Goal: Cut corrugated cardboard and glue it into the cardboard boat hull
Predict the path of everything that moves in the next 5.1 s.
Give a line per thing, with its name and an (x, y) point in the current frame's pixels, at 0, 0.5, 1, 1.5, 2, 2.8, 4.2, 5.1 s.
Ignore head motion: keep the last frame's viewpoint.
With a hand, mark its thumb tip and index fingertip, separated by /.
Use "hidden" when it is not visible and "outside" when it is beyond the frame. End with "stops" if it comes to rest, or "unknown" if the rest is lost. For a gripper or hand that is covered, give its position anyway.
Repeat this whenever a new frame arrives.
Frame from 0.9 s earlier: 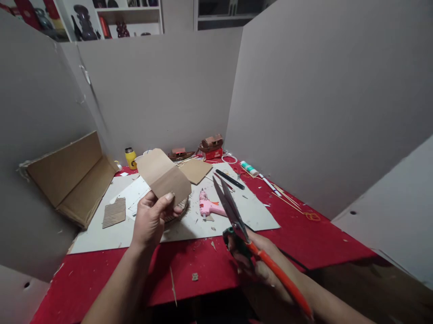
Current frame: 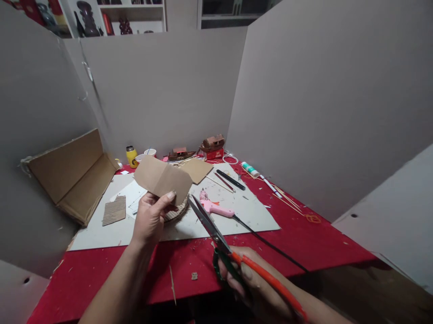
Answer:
creased cardboard piece with trimmed corners: (162, 180) (151, 183) (216, 268) (171, 195) (137, 178) (169, 186) (196, 206) (183, 185)
large scissors with orange and green handles: (230, 254) (238, 239) (259, 201) (248, 199) (253, 210) (243, 212) (251, 196) (248, 193)
left hand: (175, 193)/(172, 190) (179, 198)/(178, 197) (199, 226)/(211, 221) (197, 210)/(195, 209) (155, 184)/(147, 175) (179, 196)/(173, 178) (197, 228)/(203, 221) (188, 204)/(187, 202)
right hand: (239, 265)/(224, 278) (245, 250)/(225, 262) (235, 213)/(232, 213) (234, 207)/(225, 216) (232, 219)/(230, 224) (224, 224)/(223, 225) (218, 213)/(220, 206) (249, 199)/(253, 197)

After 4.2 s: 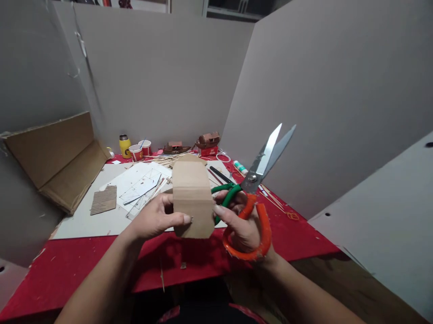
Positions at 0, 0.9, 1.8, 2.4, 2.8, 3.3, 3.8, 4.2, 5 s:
creased cardboard piece with trimmed corners: (192, 197) (180, 175) (184, 188) (168, 192) (167, 194) (166, 194) (164, 194) (168, 199) (166, 197)
large scissors with orange and green handles: (248, 189) (238, 189) (241, 196) stops
corrugated cardboard boat hull: hidden hidden hidden (172, 203) (174, 198) (170, 197) (168, 197) (167, 199) (154, 202)
left hand: (192, 218)/(198, 212) (184, 195)/(183, 193) (185, 202)/(185, 194) (166, 200)/(159, 201) (163, 204)/(158, 210) (162, 204)/(159, 210) (160, 205)/(157, 213) (162, 210)/(161, 219) (150, 205)/(152, 198)
right hand: (214, 204)/(216, 198) (238, 195)/(242, 193) (195, 180)/(184, 177) (171, 185)/(165, 189) (171, 187)/(168, 190) (170, 186)/(164, 190) (170, 185)/(162, 189) (171, 189)/(164, 194) (166, 192)/(164, 198)

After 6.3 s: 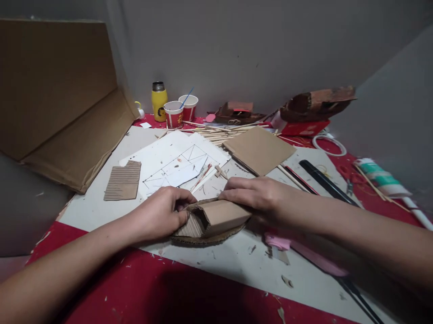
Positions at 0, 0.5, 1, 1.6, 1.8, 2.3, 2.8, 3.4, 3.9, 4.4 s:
creased cardboard piece with trimmed corners: (224, 216) (223, 217) (211, 212) (220, 213) (221, 218) (219, 221) (189, 199) (235, 193) (249, 216) (232, 236)
corrugated cardboard boat hull: (206, 229) (206, 231) (213, 227) (215, 236) (216, 242) (210, 244) (229, 175) (299, 276) (225, 233) (215, 275)
left hand: (185, 214)/(200, 212) (191, 217)/(209, 207) (188, 211)/(205, 204) (192, 218)/(210, 213) (195, 223)/(218, 214) (199, 219)/(210, 226) (173, 198)/(185, 152) (210, 217)/(219, 208) (196, 207)/(209, 190) (198, 233)/(214, 234)
right hand: (241, 206)/(226, 211) (237, 205)/(221, 210) (272, 186)/(255, 180) (244, 213)/(242, 222) (243, 220)/(245, 230) (237, 223)/(240, 233) (319, 273)/(258, 222) unknown

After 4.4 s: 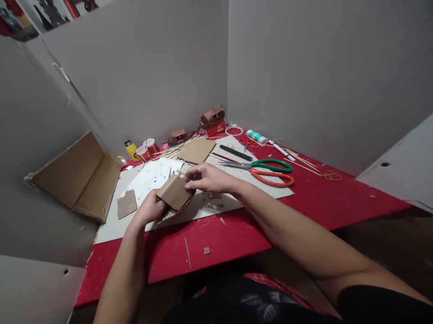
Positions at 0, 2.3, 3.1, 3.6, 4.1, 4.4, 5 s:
creased cardboard piece with trimmed corners: (175, 192) (181, 197) (181, 198) (182, 162) (169, 173) (176, 188) (155, 187)
corrugated cardboard boat hull: (173, 207) (177, 205) (176, 208) (176, 195) stops
left hand: (168, 200)/(177, 200) (173, 205)/(186, 192) (174, 204)/(186, 193) (171, 195)/(169, 180) (163, 184)/(171, 191) (165, 187)/(172, 180) (145, 179)/(152, 171)
right hand: (187, 188)/(187, 187) (181, 188)/(188, 192) (178, 187)/(188, 192) (186, 164)/(192, 175) (178, 180)/(190, 192) (185, 171)/(193, 186) (231, 157)/(228, 161)

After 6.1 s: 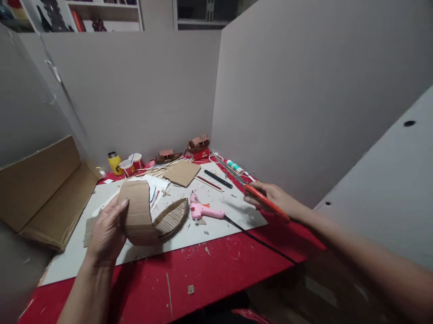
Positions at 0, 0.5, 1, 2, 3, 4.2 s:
creased cardboard piece with trimmed corners: (137, 212) (139, 213) (143, 214) (213, 244) (203, 257) (187, 258)
large scissors with orange and green handles: (246, 185) (194, 214) (187, 217) (271, 270) (279, 267) (254, 268)
left hand: (129, 199)/(133, 185) (131, 202)/(132, 186) (134, 206)/(136, 189) (205, 228)/(208, 208) (218, 248)/(219, 256) (194, 251)/(187, 263)
right hand: (240, 196)/(246, 199) (198, 224)/(203, 234) (184, 229)/(193, 233) (262, 280)/(277, 288) (278, 289)/(279, 281) (254, 289)/(269, 284)

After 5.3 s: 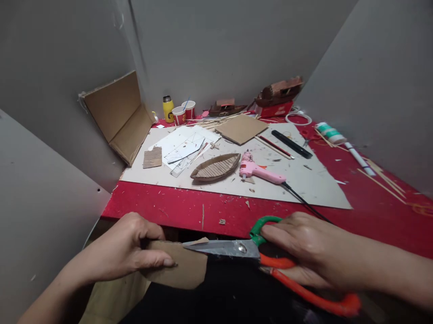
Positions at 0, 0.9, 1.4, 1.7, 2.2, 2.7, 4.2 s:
creased cardboard piece with trimmed corners: (175, 265) (173, 266) (162, 188) (192, 167) (236, 156) (252, 112) (229, 159)
large scissors with orange and green handles: (256, 249) (241, 251) (289, 184) (307, 159) (314, 161) stops
corrugated cardboard boat hull: (216, 168) (216, 168) (216, 168) (216, 168) (216, 169) (216, 170) (206, 179)
left hand: (173, 263)/(158, 264) (172, 266)/(156, 267) (157, 178)/(161, 168) (188, 156)/(189, 149) (235, 139)/(228, 140) (216, 176)/(216, 174) (201, 163)/(208, 150)
right hand: (265, 264)/(278, 257) (250, 265)/(263, 253) unknown

